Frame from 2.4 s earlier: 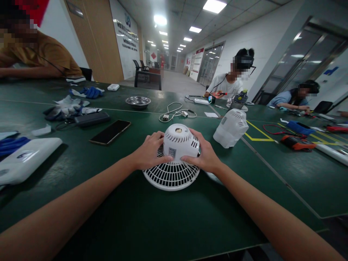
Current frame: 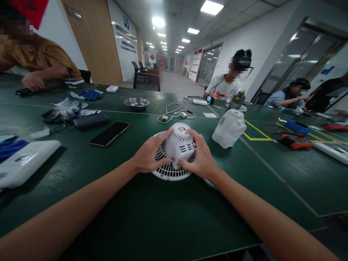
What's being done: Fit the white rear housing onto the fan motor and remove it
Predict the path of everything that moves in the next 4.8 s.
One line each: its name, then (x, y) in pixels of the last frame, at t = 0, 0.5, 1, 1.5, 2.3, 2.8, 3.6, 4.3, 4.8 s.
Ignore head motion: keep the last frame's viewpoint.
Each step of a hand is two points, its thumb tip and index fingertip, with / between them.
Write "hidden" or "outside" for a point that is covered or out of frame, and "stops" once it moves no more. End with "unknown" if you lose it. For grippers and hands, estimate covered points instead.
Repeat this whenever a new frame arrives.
white fan grille with motor: (172, 159) (170, 154) (176, 141) (175, 144) stops
white rear motor housing: (180, 144) (185, 137) (186, 136) (203, 132) (210, 140) (210, 140) hidden hidden hidden
stack of white housings: (229, 128) (229, 128) (229, 128) (229, 128) (228, 124) (218, 120) (233, 124) stops
left hand: (171, 160)/(171, 129) (147, 129)/(154, 129) (161, 138)/(162, 137) (162, 141)/(160, 139) stops
right hand: (180, 159)/(187, 130) (186, 153)/(196, 127) (193, 140)/(186, 144) (201, 139)/(210, 126) (220, 134)/(234, 130) (211, 132)/(221, 125) (234, 125)/(247, 119) (234, 124)/(249, 118) (237, 123)/(248, 118)

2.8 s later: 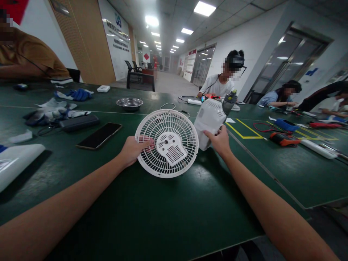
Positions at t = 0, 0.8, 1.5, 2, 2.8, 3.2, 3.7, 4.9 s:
white fan grille with motor: (167, 144) (167, 144) (167, 144) (167, 144) (168, 143) (165, 140) (169, 138) (162, 157)
stack of white housings: (210, 120) (225, 124) (225, 124) (225, 125) (221, 129) stops
left hand: (154, 141)/(153, 140) (154, 141)/(153, 140) (154, 141)/(153, 140) (154, 141)/(153, 140) (154, 141)/(153, 140) (152, 139)/(151, 139) (133, 124)/(148, 132) (152, 139)/(152, 134)
right hand: (205, 132)/(215, 124) (227, 124)/(239, 119) (227, 123)/(241, 117) (229, 122)/(240, 118) (190, 143)/(198, 137) (189, 138)/(181, 138) (189, 139)/(192, 131) (192, 136)/(195, 123)

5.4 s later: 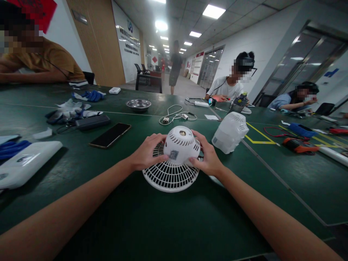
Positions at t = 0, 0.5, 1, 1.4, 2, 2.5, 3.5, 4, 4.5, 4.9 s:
white fan grille with motor: (170, 168) (170, 168) (170, 168) (170, 168) (176, 164) (177, 165) (173, 157) (180, 142) (178, 146) (175, 144)
white rear motor housing: (182, 146) (180, 147) (180, 148) (179, 149) (179, 147) (179, 147) (185, 141) (196, 130) (204, 133) (208, 137)
left hand: (170, 157)/(172, 141) (171, 160)/(171, 149) (172, 163)/(171, 149) (171, 164)/(172, 150) (172, 165)/(170, 128) (174, 166)/(171, 128) (158, 136)/(158, 135) (157, 137)/(157, 127) (161, 143)/(160, 145) (160, 142)/(159, 143)
right hand: (188, 159)/(191, 131) (184, 162)/(188, 130) (183, 164)/(187, 130) (182, 164)/(188, 131) (188, 168)/(189, 134) (187, 168)/(186, 135) (190, 161)/(196, 130) (200, 145)/(196, 134) (202, 140)/(209, 127) (209, 141)/(212, 128)

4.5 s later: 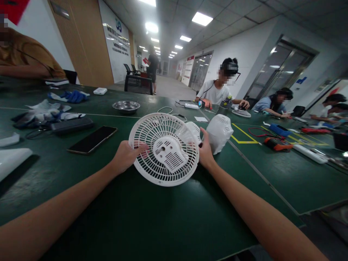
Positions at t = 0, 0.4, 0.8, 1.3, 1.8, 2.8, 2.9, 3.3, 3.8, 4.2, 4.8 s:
white fan grille with motor: (164, 149) (161, 147) (161, 147) (162, 147) (163, 149) (167, 155) (166, 155) (166, 150) (162, 148) (170, 147) (159, 164)
white rear motor housing: (191, 135) (195, 139) (196, 141) (196, 141) hidden hidden hidden hidden hidden hidden hidden
stack of white housings: (219, 133) (219, 133) (215, 131) (217, 119) (218, 125) (229, 126) (234, 123) (222, 132) stops
left hand: (148, 146)/(147, 149) (147, 146)/(146, 147) (147, 146)/(147, 146) (148, 145)/(147, 146) (148, 145)/(148, 147) (152, 142)/(152, 145) (152, 143)/(151, 145) (152, 145)/(150, 145) (151, 143)/(148, 144) (135, 132)/(147, 142) (149, 145)/(151, 147)
right hand: (189, 142)/(196, 129) (197, 142)/(199, 130) (209, 140)/(224, 131) (207, 128)/(225, 123) (212, 132)/(227, 124) (225, 129)/(242, 120) (224, 129)/(242, 119) (194, 146)/(201, 140) (193, 145)/(182, 146) (189, 149)/(194, 133) (193, 145)/(200, 129)

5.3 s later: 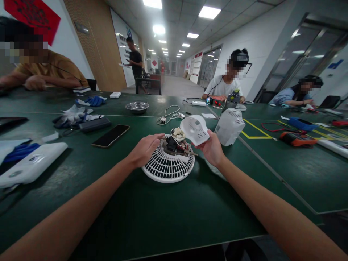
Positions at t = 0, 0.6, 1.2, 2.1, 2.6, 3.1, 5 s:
white fan grille with motor: (169, 158) (166, 174) (166, 174) (166, 174) (166, 174) (170, 165) (176, 146)
white rear motor housing: (195, 130) (178, 140) (177, 149) (177, 147) (177, 148) (174, 147) (193, 135)
left hand: (159, 137)/(165, 134) (166, 143)/(168, 135) (170, 164)/(170, 147) (170, 162)/(172, 146) (169, 165)/(170, 146) (172, 171)/(165, 124) (163, 142)/(160, 142)
right hand: (208, 129)/(200, 130) (185, 154)/(189, 128) (182, 164)/(184, 131) (179, 163)/(183, 129) (179, 163)/(184, 128) (184, 164)/(182, 133) (197, 137)/(196, 128)

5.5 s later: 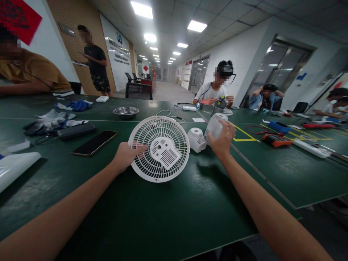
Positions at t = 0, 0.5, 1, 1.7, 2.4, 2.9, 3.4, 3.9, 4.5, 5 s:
white fan grille with motor: (159, 149) (158, 149) (159, 149) (159, 149) (159, 149) (160, 149) (166, 142) (158, 159) stops
white rear motor housing: hidden hidden hidden hidden (191, 135) (187, 137) (187, 137) (187, 137) (186, 138) (178, 132)
stack of white housings: (217, 128) (223, 121) (206, 127) (223, 127) (219, 131) stops
left hand: (148, 147)/(145, 147) (147, 147)/(145, 148) (147, 147)/(145, 148) (146, 147)/(145, 147) (147, 147)/(145, 148) (147, 147)/(145, 148) (136, 135)/(143, 146) (139, 137)/(144, 147) (146, 143)/(145, 150) (145, 142)/(145, 149)
right hand: (210, 133)/(218, 121) (216, 128)/(228, 128) (202, 134)/(214, 128) (224, 127)/(236, 122) (191, 144)/(198, 138) (184, 142)/(185, 146) (181, 145)/(182, 147) (172, 161)/(182, 150) (190, 147)/(194, 133) (188, 137)/(189, 132)

